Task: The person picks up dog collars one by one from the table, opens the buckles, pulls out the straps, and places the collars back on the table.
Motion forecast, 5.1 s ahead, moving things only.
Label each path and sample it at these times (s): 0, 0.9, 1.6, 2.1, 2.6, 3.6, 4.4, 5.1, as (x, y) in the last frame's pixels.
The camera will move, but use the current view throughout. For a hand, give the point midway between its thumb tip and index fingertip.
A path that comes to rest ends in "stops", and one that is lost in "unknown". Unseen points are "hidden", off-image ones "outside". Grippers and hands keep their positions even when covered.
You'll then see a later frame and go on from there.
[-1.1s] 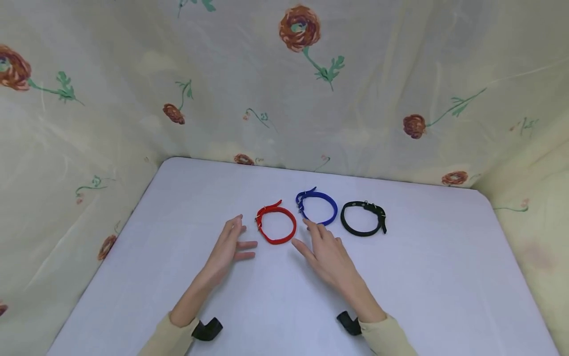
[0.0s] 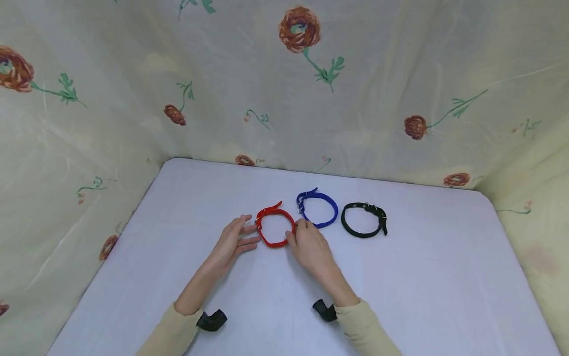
red dog collar: (276, 226) (280, 236) (285, 251) (291, 267) (290, 271) (294, 294) (298, 287) (302, 282)
left hand: (263, 214) (267, 226) (277, 240) (284, 252) (284, 256) (300, 273) (297, 268) (294, 259)
right hand: (302, 228) (307, 235) (312, 247) (315, 260) (312, 260) (298, 271) (296, 267) (304, 260)

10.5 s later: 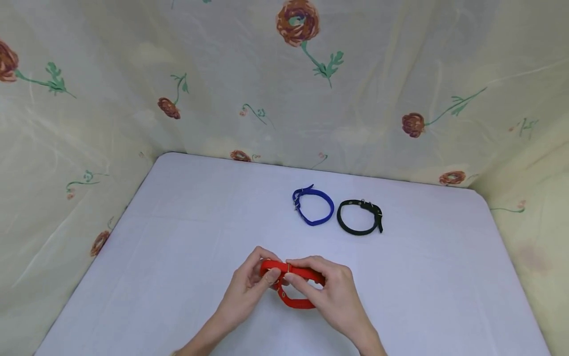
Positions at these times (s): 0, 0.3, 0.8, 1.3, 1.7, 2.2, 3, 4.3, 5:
red dog collar: (295, 282) (296, 282) (296, 287) (295, 282) (294, 284) (287, 281) (286, 281) (287, 282) (285, 289)
left hand: (293, 260) (295, 262) (287, 255) (285, 257) (293, 261) (290, 259) (297, 269) (302, 273) (300, 265)

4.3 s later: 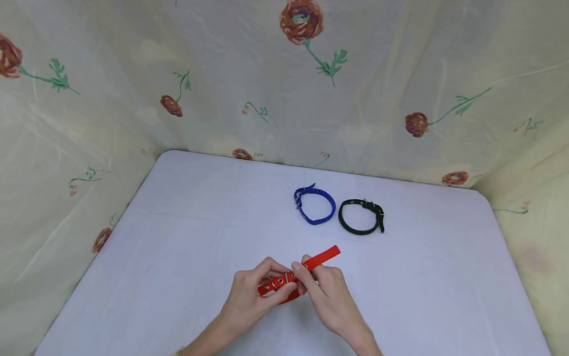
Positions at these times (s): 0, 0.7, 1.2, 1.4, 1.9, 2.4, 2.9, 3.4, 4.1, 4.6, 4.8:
red dog collar: (288, 281) (286, 287) (286, 290) (285, 290) (284, 291) (286, 292) (288, 290) (288, 289) (292, 287) stops
left hand: (303, 272) (301, 264) (299, 261) (299, 260) (299, 261) (299, 261) (297, 257) (296, 257) (297, 268) stops
right hand: (306, 270) (301, 261) (303, 260) (301, 262) (301, 265) (306, 265) (302, 262) (296, 264) (301, 260) stops

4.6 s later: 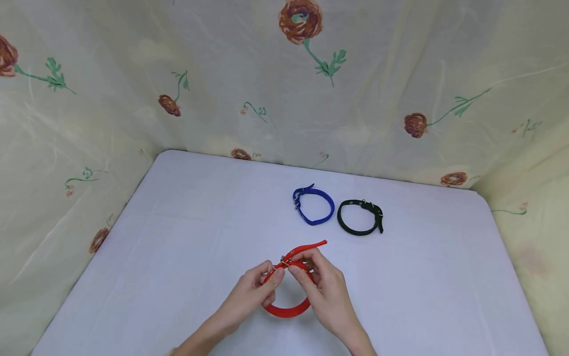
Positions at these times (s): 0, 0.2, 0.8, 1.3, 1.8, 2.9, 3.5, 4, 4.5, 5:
red dog collar: (288, 286) (290, 286) (288, 287) (287, 286) (287, 291) (287, 288) (284, 288) (286, 292) (284, 292) (286, 297)

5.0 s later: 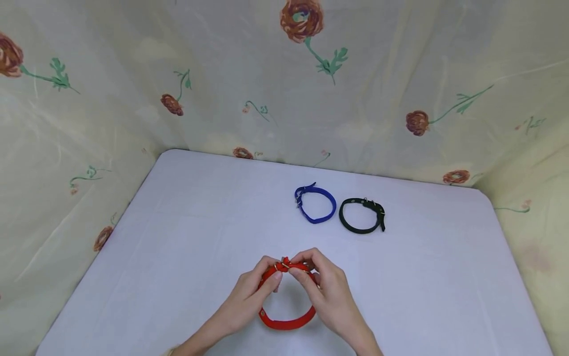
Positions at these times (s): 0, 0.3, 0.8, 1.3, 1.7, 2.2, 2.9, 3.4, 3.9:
red dog collar: (288, 295) (287, 294) (290, 296) (282, 298) (286, 312) (301, 288) (308, 240) (305, 233) (310, 234)
left hand: (295, 266) (292, 267) (295, 266) (291, 264) (277, 252) (253, 233) (239, 227) (247, 219) (252, 218)
right hand: (300, 260) (302, 259) (302, 260) (305, 254) (323, 245) (366, 228) (398, 224) (390, 234) (391, 238)

